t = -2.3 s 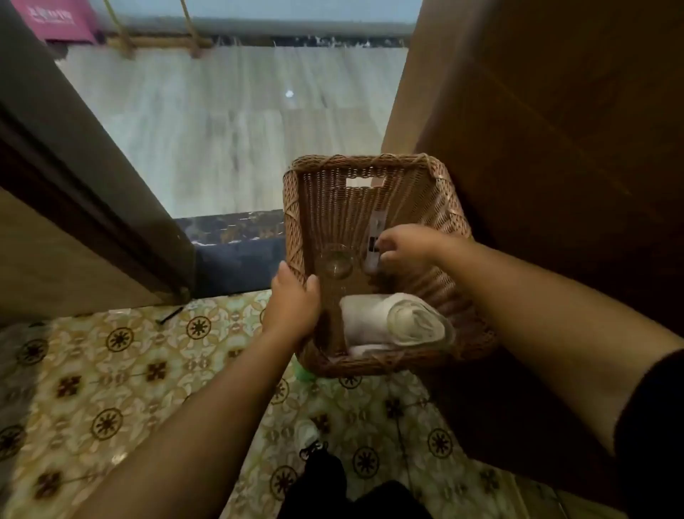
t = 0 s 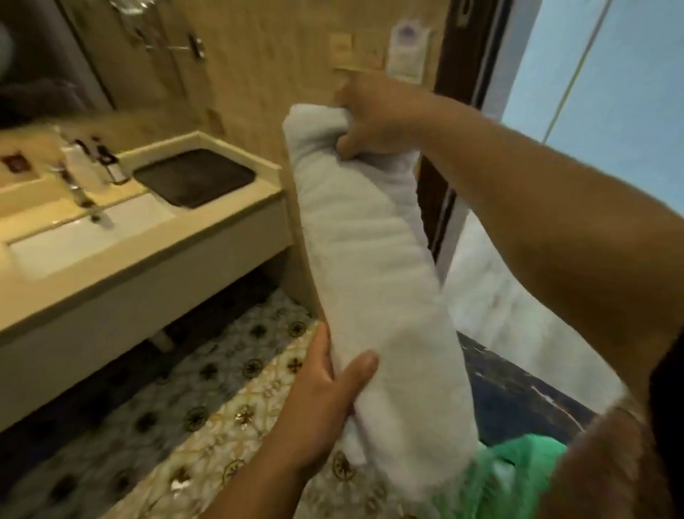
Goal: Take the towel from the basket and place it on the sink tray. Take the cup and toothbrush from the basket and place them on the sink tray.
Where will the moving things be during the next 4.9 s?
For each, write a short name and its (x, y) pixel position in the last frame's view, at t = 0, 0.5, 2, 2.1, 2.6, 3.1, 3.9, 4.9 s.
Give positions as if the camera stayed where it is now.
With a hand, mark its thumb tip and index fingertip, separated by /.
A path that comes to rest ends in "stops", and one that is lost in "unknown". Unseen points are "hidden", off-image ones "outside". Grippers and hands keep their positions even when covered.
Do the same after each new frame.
rolled white towel: (379, 300) (221, 184) (223, 169) (224, 170) (223, 173) (214, 156) stops
left hand: (381, 351)/(359, 310) (207, 204)/(217, 203) (211, 171)/(214, 175) (213, 171)/(215, 175) (210, 168)/(213, 173) (192, 150)/(192, 155) (200, 166)/(193, 157) (407, 342)/(426, 319)
right hand: (330, 151)/(341, 126) (191, 118)/(194, 113) (188, 145)/(187, 145) (187, 145)/(186, 145) (190, 148)/(188, 137) (191, 131)/(193, 131) (216, 164)/(223, 151) (417, 373)/(459, 354)

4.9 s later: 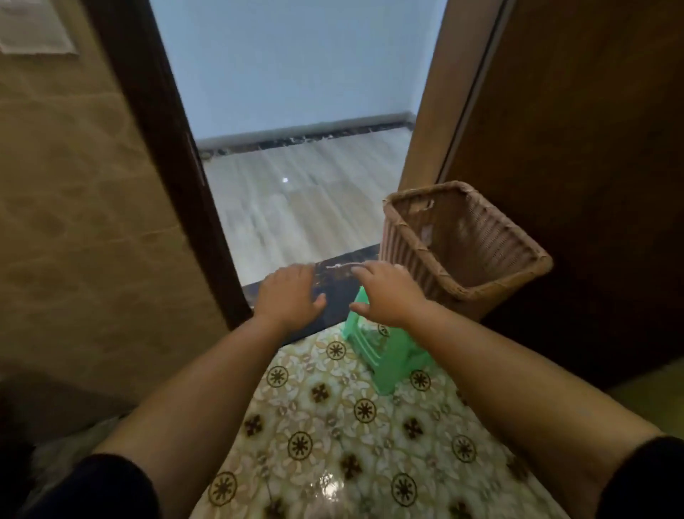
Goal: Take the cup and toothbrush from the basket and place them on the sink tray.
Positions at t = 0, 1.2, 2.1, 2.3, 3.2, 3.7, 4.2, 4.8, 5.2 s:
clear plastic cup: hidden (434, 239) (408, 265) (409, 263) (402, 232) (275, 371) (32, 511) outside outside
clear plastic cup: hidden (454, 238) (427, 263) (428, 260) (427, 203) (303, 303) (90, 393) outside outside
wrapped toothbrush: hidden (449, 230) (425, 253) (426, 250) (409, 185) (271, 289) (34, 386) outside outside
left hand: (324, 294)/(313, 269) (453, 251)/(440, 246) (420, 269)/(390, 266) (422, 265)/(395, 263) (425, 230)/(382, 236) (307, 348)/(246, 399) (81, 466)/outside outside outside
right hand: (349, 304)/(352, 267) (458, 254)/(457, 244) (420, 271)/(435, 254) (422, 268)/(436, 252) (432, 217)/(419, 184) (316, 328)/(283, 281) (99, 426)/(69, 354) outside outside

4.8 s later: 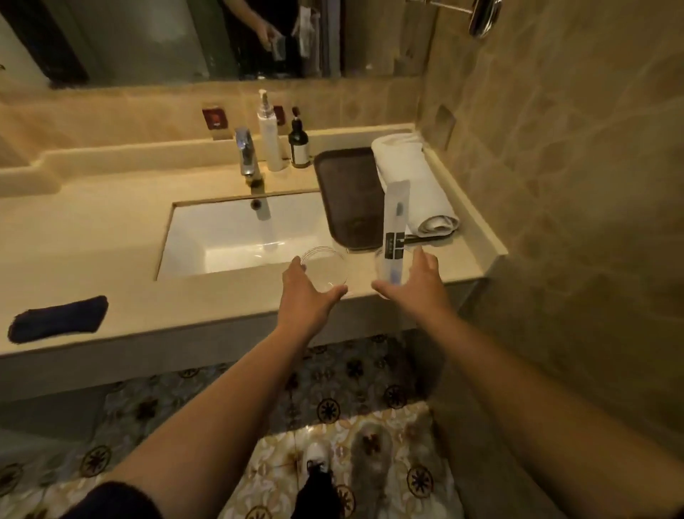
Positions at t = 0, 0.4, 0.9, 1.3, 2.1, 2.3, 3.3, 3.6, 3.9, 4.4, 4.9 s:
clear plastic cup: (323, 269) (332, 185) (331, 164) stops
clear plastic cup: (393, 268) (374, 181) (364, 161) stops
wrapped toothbrush: (394, 233) (376, 154) (364, 138) (362, 139) (361, 140) (362, 136) (362, 211) (362, 214) (362, 211) (360, 215) (360, 206)
left hand: (347, 285)/(301, 256) (347, 195)/(316, 177) (344, 170)/(319, 159) (345, 171)/(324, 159) (346, 172)/(323, 160) (346, 172)/(322, 160) (353, 217)/(356, 216) (355, 217)/(354, 216) (357, 212)/(356, 212) (371, 241)/(368, 235) (370, 230)/(368, 224)
right hand: (371, 281)/(417, 243) (359, 186)/(393, 164) (350, 163)/(372, 150) (351, 162)/(374, 147) (365, 139)/(361, 141) (364, 134)/(364, 136) (364, 203)/(363, 205) (363, 204)/(364, 205) (364, 199)/(366, 197) (352, 204)/(350, 195) (357, 193)/(357, 187)

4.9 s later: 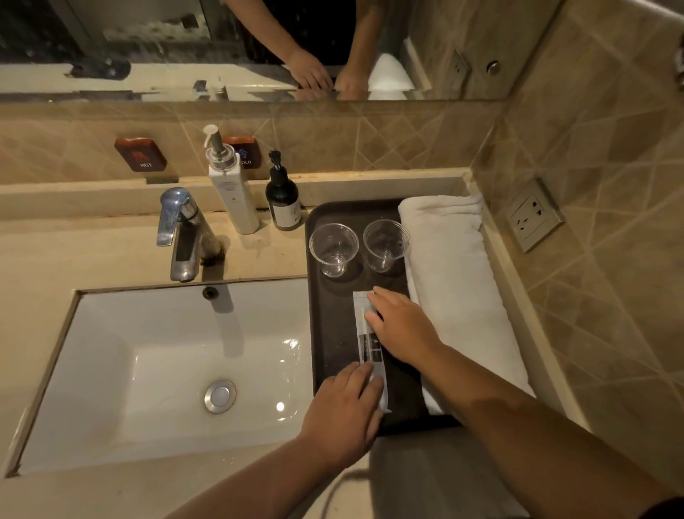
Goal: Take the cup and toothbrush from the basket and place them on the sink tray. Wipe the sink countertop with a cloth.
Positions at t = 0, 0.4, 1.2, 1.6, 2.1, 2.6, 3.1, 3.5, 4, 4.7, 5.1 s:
wrapped toothbrush: (370, 346) (365, 359) (365, 359) (365, 359) hidden hidden hidden hidden hidden hidden hidden
left hand: (381, 410)/(380, 377) (304, 337)/(294, 320) (168, 415)/(160, 379) outside outside outside outside outside outside outside outside
right hand: (368, 311)/(369, 290) (330, 345)/(335, 306) (207, 404)/(223, 359) (21, 457)/(42, 400) outside outside outside outside outside outside outside

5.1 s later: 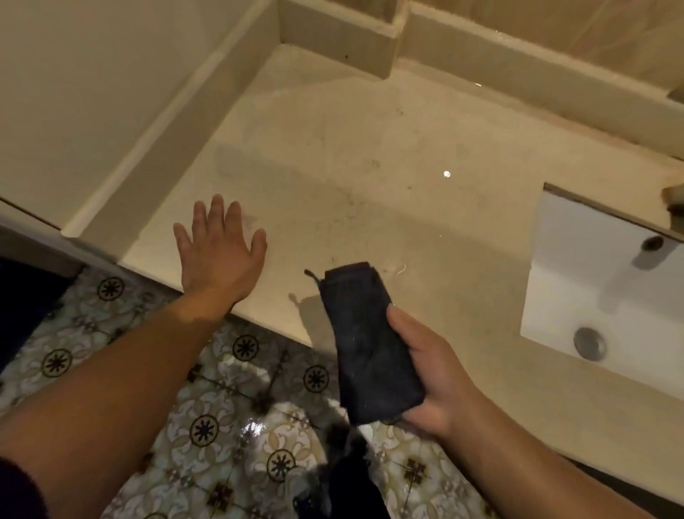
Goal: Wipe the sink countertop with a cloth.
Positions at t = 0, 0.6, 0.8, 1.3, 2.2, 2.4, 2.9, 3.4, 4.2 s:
folded dark blue cloth: (369, 342) (445, 94) (440, 97) (376, 362) (546, 111) (494, 107) (443, 307) (405, 414) (467, 101)
left hand: (257, 230)/(230, 205) (256, 234)/(229, 213) (259, 232)/(232, 210) (256, 231)/(230, 207) (255, 234)/(230, 214) (253, 234)/(225, 228) (253, 232)/(228, 213) stops
right hand: (379, 313)/(345, 314) (453, 102)/(450, 91) (447, 111)/(445, 91) (376, 386)/(352, 362) (547, 112)/(533, 114) (499, 121)/(500, 103) (445, 334)/(430, 305) (418, 390)/(396, 370) (470, 115)/(472, 110)

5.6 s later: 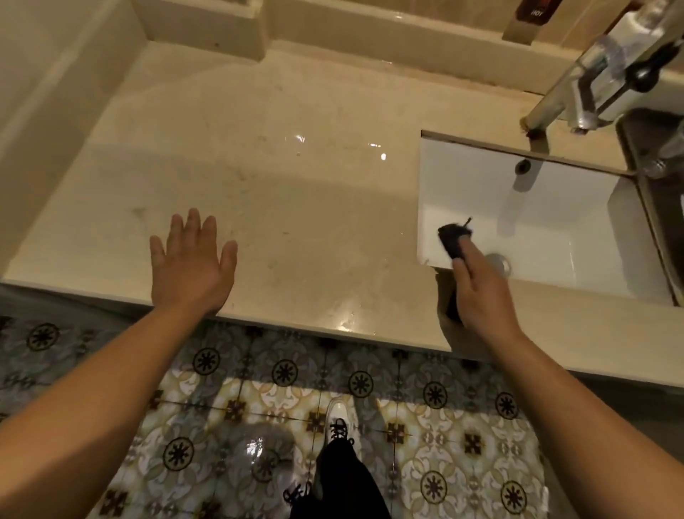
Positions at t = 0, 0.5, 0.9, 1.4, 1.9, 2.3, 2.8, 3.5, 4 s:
folded dark blue cloth: (456, 257) (419, 281) (317, 356) (396, 104) (376, 168) (351, 325) (335, 394) (329, 252) (323, 241)
left hand: (228, 241)/(204, 218) (229, 242)/(206, 220) (227, 243)/(206, 220) (228, 247)/(206, 226) (228, 246)/(206, 230) (228, 245)/(207, 221) (290, 296)/(296, 276) (284, 241)/(297, 223) (277, 271)/(291, 247)
right hand: (455, 260)/(452, 240) (407, 317)/(396, 289) (333, 351)/(315, 335) (401, 94)/(394, 85) (388, 189)/(378, 171) (357, 348)/(325, 328) (334, 354)/(302, 346) (365, 255)/(364, 251) (345, 270)/(349, 257)

